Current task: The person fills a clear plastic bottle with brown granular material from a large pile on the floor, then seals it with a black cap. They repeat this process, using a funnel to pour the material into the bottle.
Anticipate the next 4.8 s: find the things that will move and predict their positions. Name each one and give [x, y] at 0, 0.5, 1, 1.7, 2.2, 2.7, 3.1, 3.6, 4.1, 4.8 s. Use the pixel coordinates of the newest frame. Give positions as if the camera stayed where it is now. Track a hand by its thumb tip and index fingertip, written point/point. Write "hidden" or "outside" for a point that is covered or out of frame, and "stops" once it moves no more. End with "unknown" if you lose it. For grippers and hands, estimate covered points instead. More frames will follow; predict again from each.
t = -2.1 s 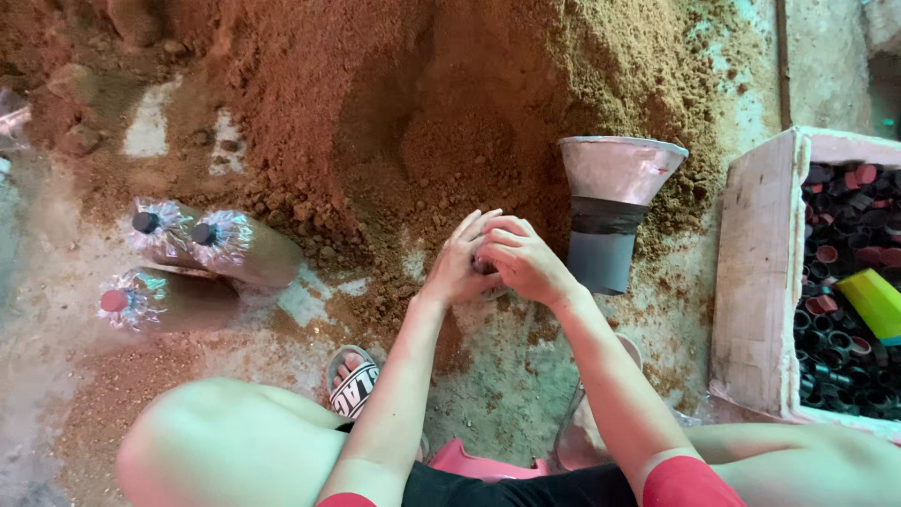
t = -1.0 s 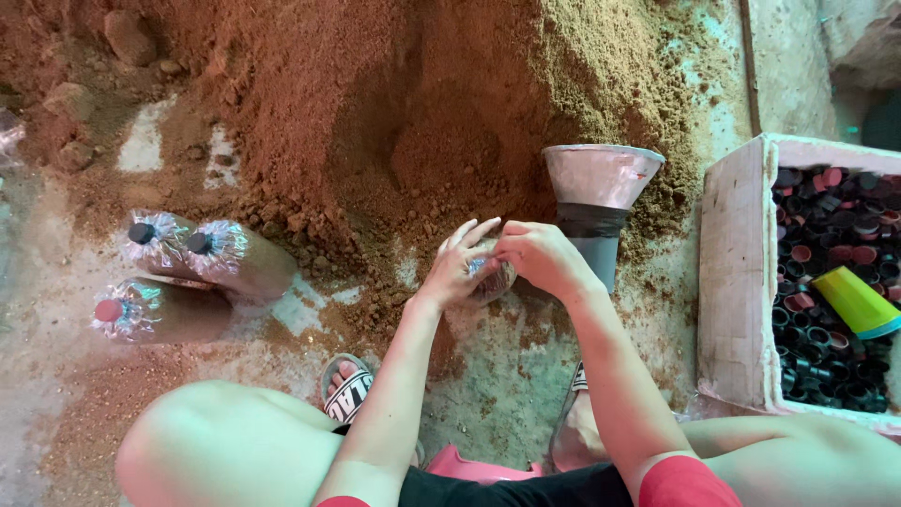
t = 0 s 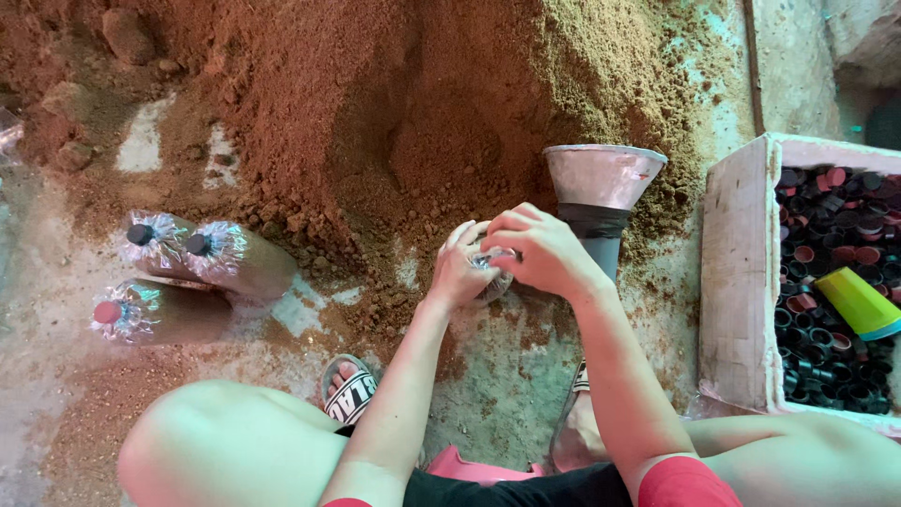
left hand: [497, 266]/[497, 254] [500, 278]/[502, 245] [491, 272]/[500, 251] [498, 261]/[498, 246] [484, 261]/[486, 253] [494, 271]/[477, 263] [486, 261]/[476, 269] [492, 255]/[482, 265] [494, 253]/[482, 263] [465, 283]/[458, 310]
right hand: [485, 262]/[489, 252] [487, 262]/[496, 259] [488, 272]/[481, 260] [489, 250]/[490, 252] [447, 290]/[453, 227] [457, 267]/[458, 238] [452, 274]/[456, 245] [453, 263]/[460, 242] [470, 253]/[466, 238] [493, 247]/[495, 239]

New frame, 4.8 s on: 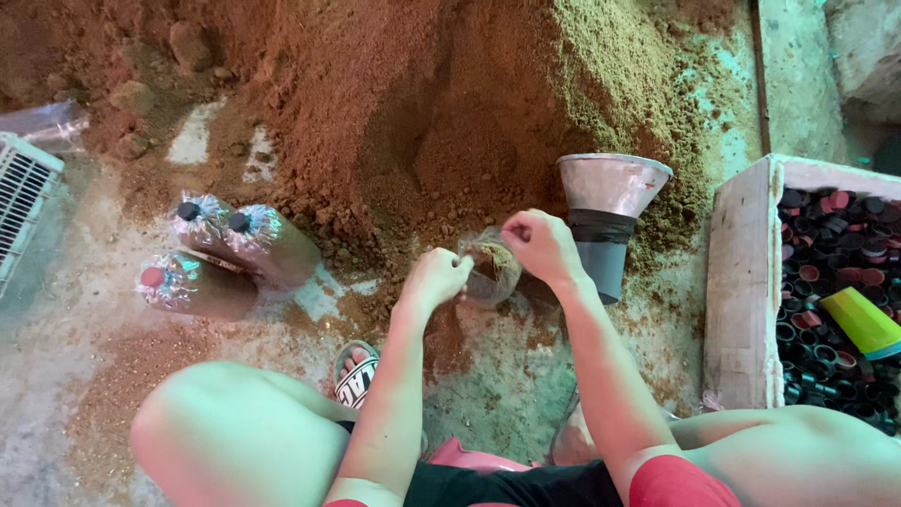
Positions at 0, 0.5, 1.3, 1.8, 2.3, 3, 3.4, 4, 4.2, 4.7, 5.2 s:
left hand: [476, 266]/[468, 292] [455, 238]/[450, 254] [483, 257]/[481, 257] [481, 258]/[469, 254] [480, 253]/[482, 229] [481, 249]/[459, 202] [512, 277]/[492, 228] [504, 264]/[507, 250] [510, 262]/[509, 254] [517, 266]/[512, 244] [509, 262]/[509, 250]
right hand: [503, 238]/[506, 231] [524, 245]/[521, 234] [500, 245]/[501, 247] [490, 258]/[490, 238] [494, 242]/[496, 243] [480, 246]/[494, 248] [488, 241]/[488, 246] [490, 238]/[490, 226] [500, 263]/[501, 235] [481, 250]/[493, 240] [502, 240]/[501, 248]

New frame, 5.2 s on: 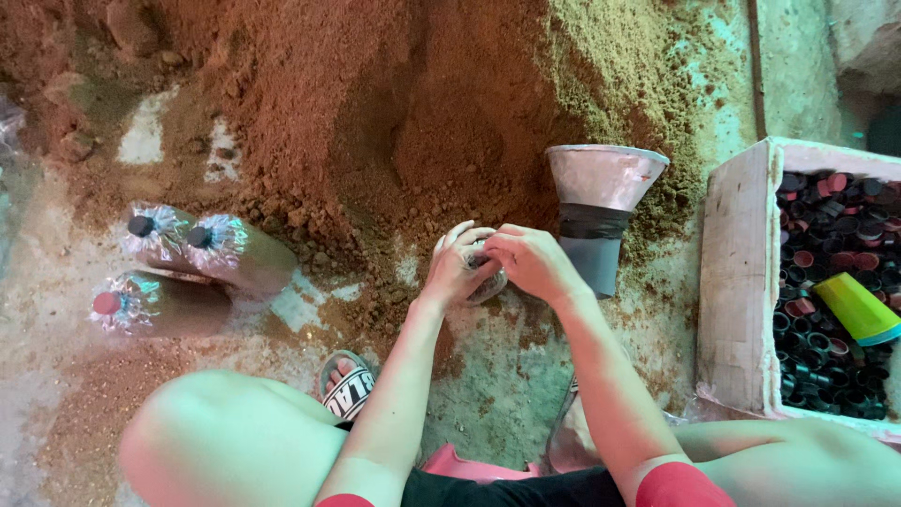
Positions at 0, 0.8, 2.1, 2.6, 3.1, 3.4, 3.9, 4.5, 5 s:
clear plastic bag filled with brown granular material: [483, 273] [480, 279] [484, 262] [468, 276] [465, 279] [464, 275] [471, 286] [473, 281] [475, 274]
left hand: [499, 264]/[498, 251] [485, 264]/[490, 246] [490, 243]/[486, 257] [487, 283]/[467, 226] [495, 304]/[451, 234] [495, 296]/[452, 231] [470, 273]/[475, 248] [480, 272]/[483, 248] [485, 265]/[485, 259]
right hand: [490, 246]/[490, 255] [478, 252]/[477, 256] [473, 250]/[477, 243] [491, 241]/[478, 224] [458, 287]/[452, 261] [466, 265]/[474, 264] [457, 266]/[462, 269] [467, 263]/[470, 269] [447, 266]/[450, 258]

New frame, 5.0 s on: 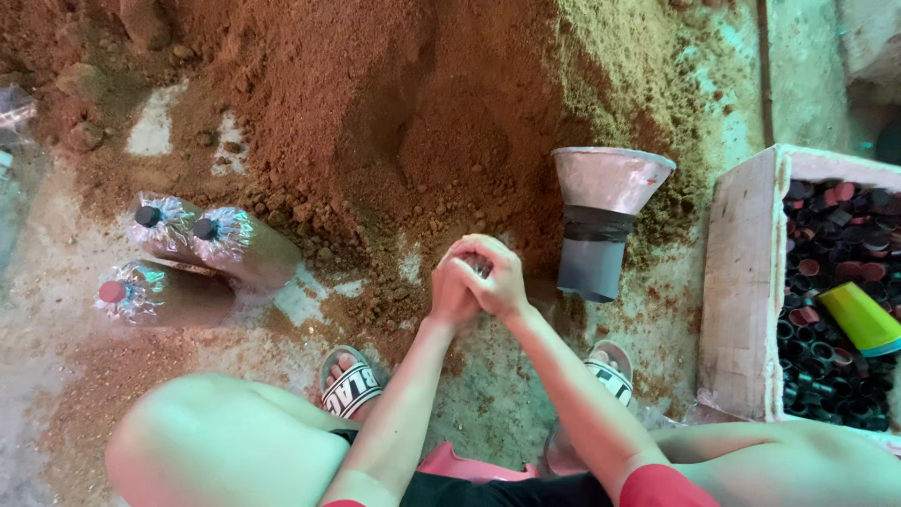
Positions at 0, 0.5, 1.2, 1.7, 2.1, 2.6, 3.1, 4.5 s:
left hand: [488, 264]/[488, 259] [495, 256]/[494, 257] [511, 305]/[456, 232] [482, 280]/[479, 262] [450, 262]/[445, 263] [481, 294]/[473, 245] [473, 254]/[467, 255] [503, 264]/[503, 239]
right hand: [450, 264]/[453, 257] [468, 238]/[461, 243] [502, 267]/[497, 257] [504, 249]/[503, 250] [532, 243]/[527, 237] [476, 277]/[493, 257] [489, 249]/[502, 233] [494, 253]/[496, 251]

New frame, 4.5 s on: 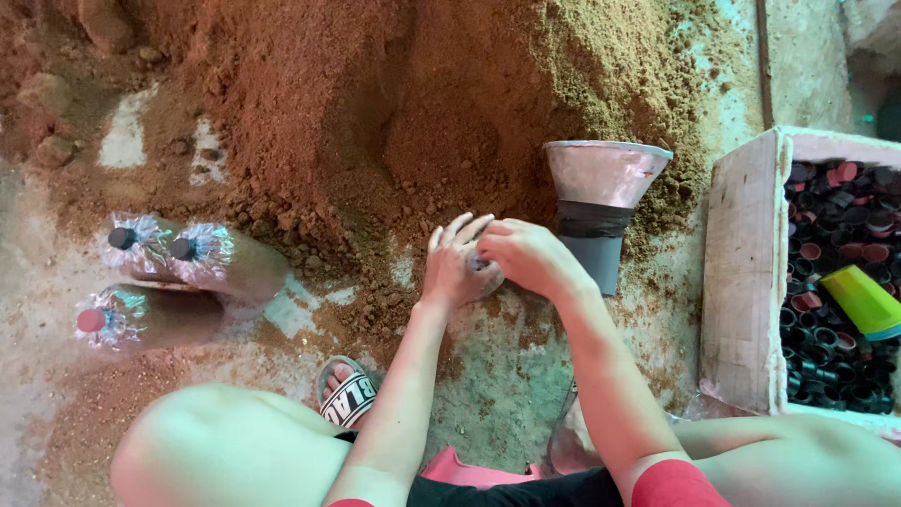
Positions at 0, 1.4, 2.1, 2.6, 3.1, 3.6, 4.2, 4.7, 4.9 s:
clear plastic bag filled with brown granular material: [481, 269] [477, 270] [478, 267] [475, 264] [476, 275] stops
left hand: [496, 267]/[495, 241] [498, 266]/[489, 228] [486, 256]/[500, 247] [490, 242]/[479, 241] [483, 263]/[479, 256] [500, 313]/[438, 251] [449, 274]/[439, 276] [482, 299]/[476, 265] [473, 267]/[467, 269]
right hand: [486, 259]/[488, 257] [471, 279]/[466, 247] [459, 272]/[469, 203] [439, 263]/[448, 230] [456, 273]/[457, 246] [495, 269]/[484, 260] [502, 244]/[499, 237] [498, 309]/[489, 268] [491, 272]/[504, 269]

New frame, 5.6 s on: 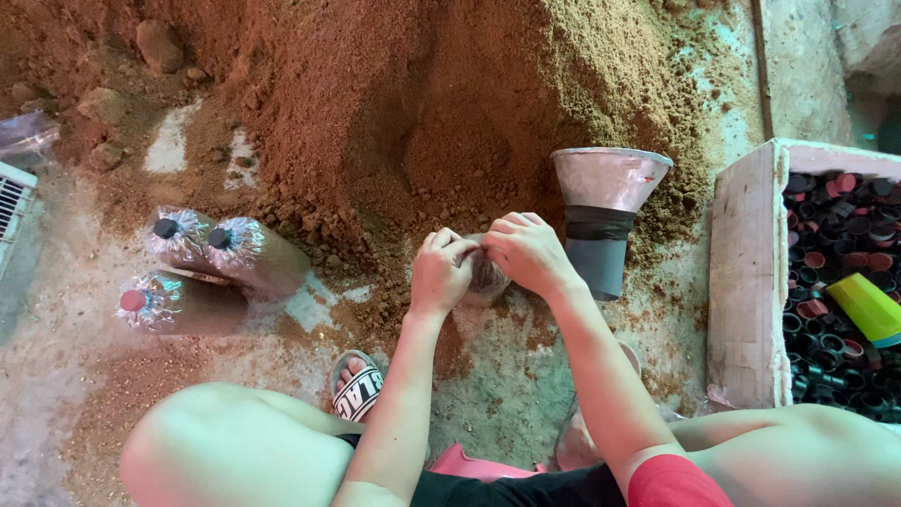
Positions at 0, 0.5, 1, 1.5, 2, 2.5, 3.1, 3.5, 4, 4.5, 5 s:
clear plastic bag filled with brown granular material: [484, 272] [486, 266] [497, 266] [499, 265] [498, 264] [493, 268] [492, 261] [491, 247] [489, 266] [490, 259] [485, 273]
left hand: [475, 254]/[476, 250] [514, 292]/[488, 226] [501, 269]/[506, 238] [515, 265]/[513, 252] [511, 249]/[508, 247] [506, 258]/[499, 242] [496, 264]/[505, 245] [497, 233]/[499, 234] [488, 255]/[489, 257] [499, 250]/[497, 257] [503, 263]/[500, 259]
right hand: [485, 250]/[493, 248] [485, 251]/[489, 256] [485, 254]/[491, 251] [518, 244]/[516, 252] [502, 240]/[505, 224] [479, 278]/[474, 248] [471, 270]/[482, 211] [474, 222]/[474, 228] [480, 244]/[481, 254] [483, 234]/[483, 249] [503, 247]/[474, 232]

